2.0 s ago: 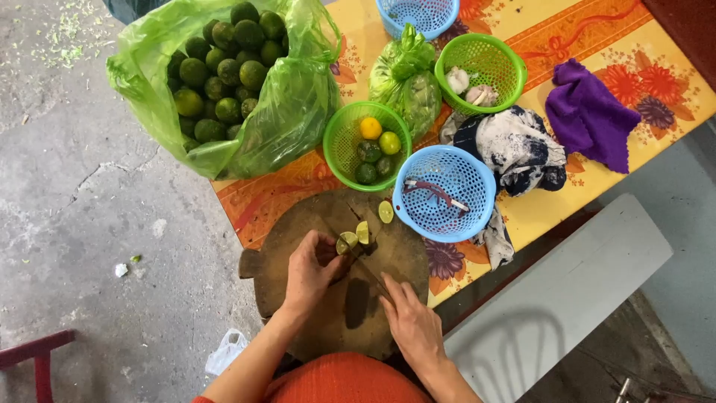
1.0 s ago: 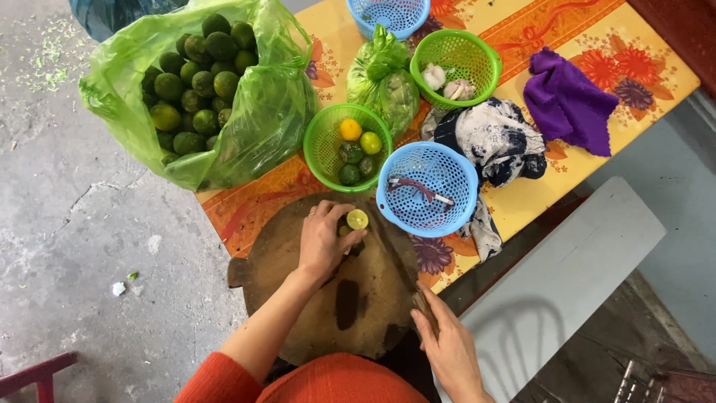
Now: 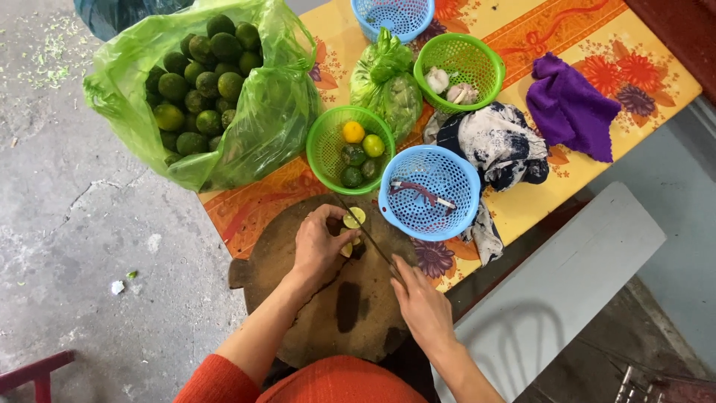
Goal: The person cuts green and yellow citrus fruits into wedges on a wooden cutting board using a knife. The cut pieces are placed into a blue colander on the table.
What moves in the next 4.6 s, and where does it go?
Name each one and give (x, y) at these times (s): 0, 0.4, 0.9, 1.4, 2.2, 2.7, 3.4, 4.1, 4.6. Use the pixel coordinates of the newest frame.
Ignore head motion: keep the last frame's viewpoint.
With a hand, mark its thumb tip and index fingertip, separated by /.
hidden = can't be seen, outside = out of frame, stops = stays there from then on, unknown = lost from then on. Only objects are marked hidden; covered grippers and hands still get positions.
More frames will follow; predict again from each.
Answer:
knife with wooden handle: (375, 245) (402, 256) (406, 126) (413, 152) (456, 26) (386, 158) (364, 232) (500, 153) (468, 180)
dark red peeler: (423, 193) (423, 193) (423, 193) (430, 182) (461, 99) (477, 55) stops
cut yellow-green lime: (354, 219) (357, 219) (350, 229) (350, 229) (350, 229) (351, 231) (351, 254) (433, 209) (433, 209)
left hand: (359, 234)/(345, 219) (363, 239)/(347, 221) (341, 234)/(309, 216) (325, 247)/(300, 244) (356, 272)/(313, 242) (367, 252)/(342, 212) (364, 258)/(357, 238) (404, 177)/(396, 155) (371, 156)/(357, 135)
right hand: (392, 282)/(395, 254) (405, 280)/(413, 258) (418, 177)/(426, 185) (432, 199)/(441, 189) (483, 71)/(484, 63) (415, 214)/(404, 191) (370, 248)/(364, 242) (472, 215)/(476, 203) (465, 241)/(458, 234)

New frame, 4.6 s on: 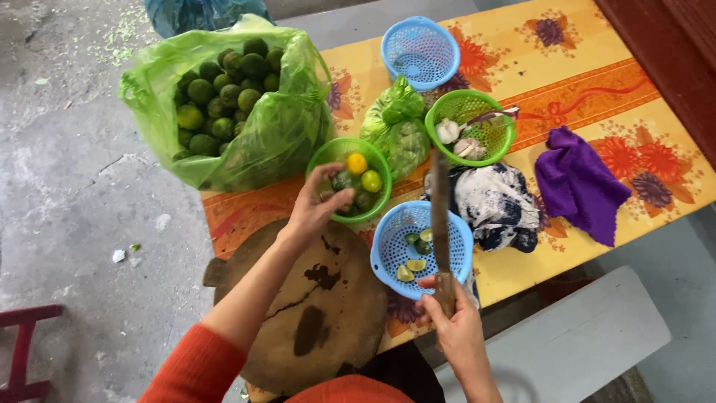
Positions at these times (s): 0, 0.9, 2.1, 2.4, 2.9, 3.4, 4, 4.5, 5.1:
knife with wooden handle: (442, 235) (353, 299) (351, 306) (350, 304) (349, 301) (348, 300) (348, 299) (336, 278) (340, 279)
dark green lime: (341, 181) (313, 255) (313, 250) stops
left hand: (351, 192)/(345, 169) (310, 262)/(306, 245) (306, 254)/(299, 247) (306, 252)/(299, 247) (307, 252)/(299, 246) (307, 251)/(300, 245) (307, 253)/(300, 245) (309, 253)/(301, 249) (292, 253)/(291, 242)
right hand: (425, 295)/(421, 286) (363, 343)/(369, 315) (366, 350)/(371, 322) (366, 347)/(371, 319) (365, 344)/(371, 317) (367, 345)/(372, 316) (369, 345)/(374, 316) (356, 322)/(361, 297) (355, 315)/(360, 288)

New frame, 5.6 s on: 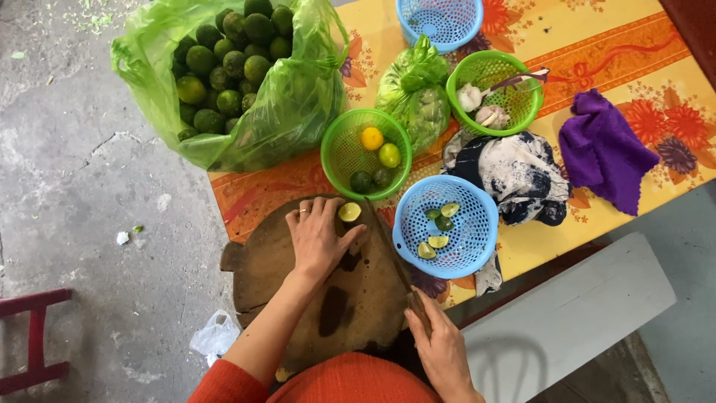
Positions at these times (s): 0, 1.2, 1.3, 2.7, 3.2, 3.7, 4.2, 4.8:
knife with wooden handle: (401, 269) (390, 279) (388, 277) (370, 270) (382, 281) (459, 270) (423, 285) (470, 277)
dark green lime: (349, 213) (354, 234) (354, 233) (339, 228) (342, 225) (346, 228) (339, 244) (370, 225)
left hand: (363, 227)/(340, 206) (354, 250)/(334, 228) (352, 250)/(335, 229) (340, 210)/(319, 204) (343, 238)/(323, 213) (357, 243)/(350, 222) (345, 259)/(351, 235) (383, 242)/(384, 212)
right hand: (409, 314)/(413, 289) (411, 326)/(413, 297) (409, 323)/(413, 296) (380, 302)/(387, 272) (394, 318)/(400, 286) (463, 327)/(470, 300) (441, 333)/(438, 302) (477, 316)/(473, 296)

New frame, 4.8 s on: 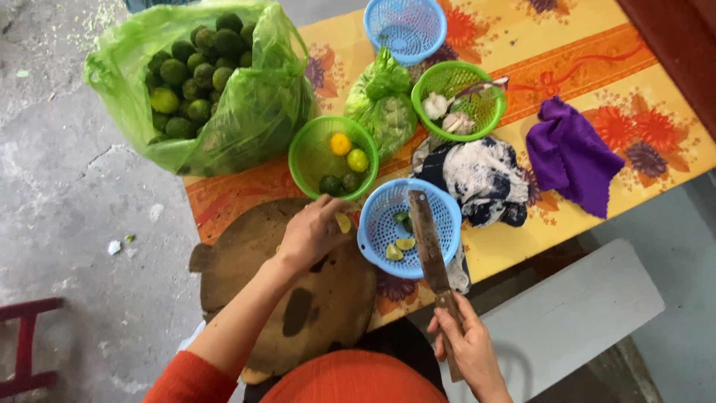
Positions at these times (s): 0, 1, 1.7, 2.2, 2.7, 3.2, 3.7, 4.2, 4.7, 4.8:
knife with wooden handle: (434, 272) (443, 272) (355, 281) (345, 284) (336, 274) (327, 267) (330, 282) stops
dark green lime: (341, 224) (292, 253) (301, 245) (303, 240) (303, 239) (301, 236) (297, 239) stops
left hand: (350, 239)/(351, 210) (395, 250)/(405, 226) (305, 259)/(288, 240) (305, 256)/(287, 242) (304, 254)/(284, 243) (288, 251)/(279, 237) (274, 257)/(270, 246) (276, 255)/(265, 254) stops
right hand: (439, 310)/(438, 292) (445, 312)/(447, 290) (372, 322)/(373, 288) (367, 325)/(365, 289) (361, 314)/(359, 278) (351, 302)/(346, 269) (355, 320)/(351, 285) (355, 315)/(348, 279) stops

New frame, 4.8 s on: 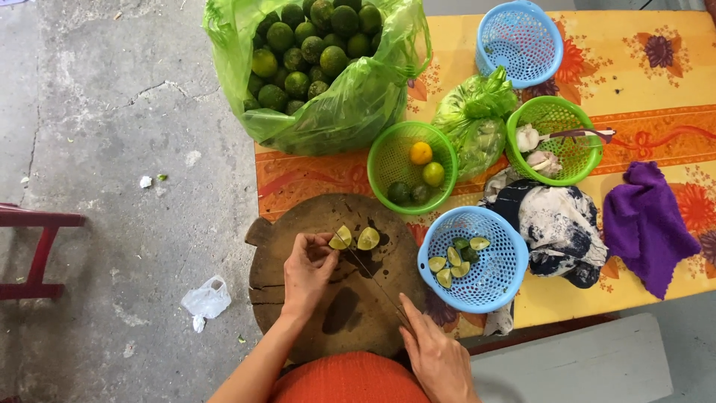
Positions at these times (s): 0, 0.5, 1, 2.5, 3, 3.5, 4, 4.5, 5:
knife with wooden handle: (380, 289) (389, 289) (386, 286) (362, 279) (383, 302) (401, 292) (397, 291) (379, 267) (403, 291)
dark green lime: (351, 238) (354, 237) (357, 235) (348, 244) (347, 246) (366, 238) (368, 239) (365, 241) (360, 251)
left hand: (334, 253)/(324, 250) (345, 249)/(332, 243) (346, 248)/(333, 240) (340, 264)/(328, 258) (337, 264)/(326, 251) (361, 251)/(358, 234) (363, 252)/(353, 238) (357, 255)/(350, 241) (356, 258)/(345, 237)
right hand: (402, 332)/(403, 294) (408, 335)/(411, 295) (406, 334)/(409, 295) (380, 321)/(383, 285) (402, 352)/(404, 313) (410, 343)/(421, 304) (411, 344)/(419, 305) (392, 314)/(400, 280) (411, 338)/(418, 300)

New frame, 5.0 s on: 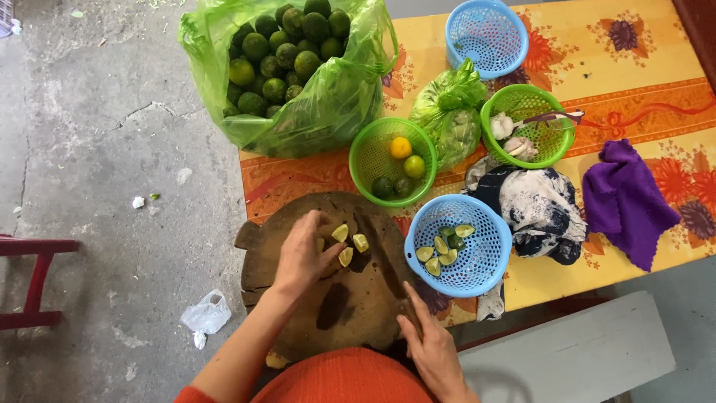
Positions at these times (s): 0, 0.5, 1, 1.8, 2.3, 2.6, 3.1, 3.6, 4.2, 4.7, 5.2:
knife with wooden handle: (390, 275) (389, 293) (449, 300) (476, 283) (433, 265) (425, 264) (431, 273) (407, 293) stops
dark green lime: (346, 241) (357, 248) (433, 245) (447, 244) stops
dark green lime: (404, 187) (404, 187) (404, 187) (412, 199) (357, 232) (348, 230) (365, 231) stops
left hand: (342, 247)/(330, 228) (355, 270)/(352, 224) (432, 265)/(442, 222) (404, 208)/(417, 187) (342, 234)/(360, 217) (330, 229)/(361, 230) (357, 237)/(348, 230) (368, 242)/(360, 229) stops
right hand: (400, 320)/(406, 283) (398, 332)/(401, 298) (448, 340)/(462, 307) (472, 329)/(488, 299) (436, 313)/(446, 275) (429, 312)/(440, 275) (433, 317)/(445, 280) (417, 333)/(423, 295) (422, 341)/(425, 305) stops

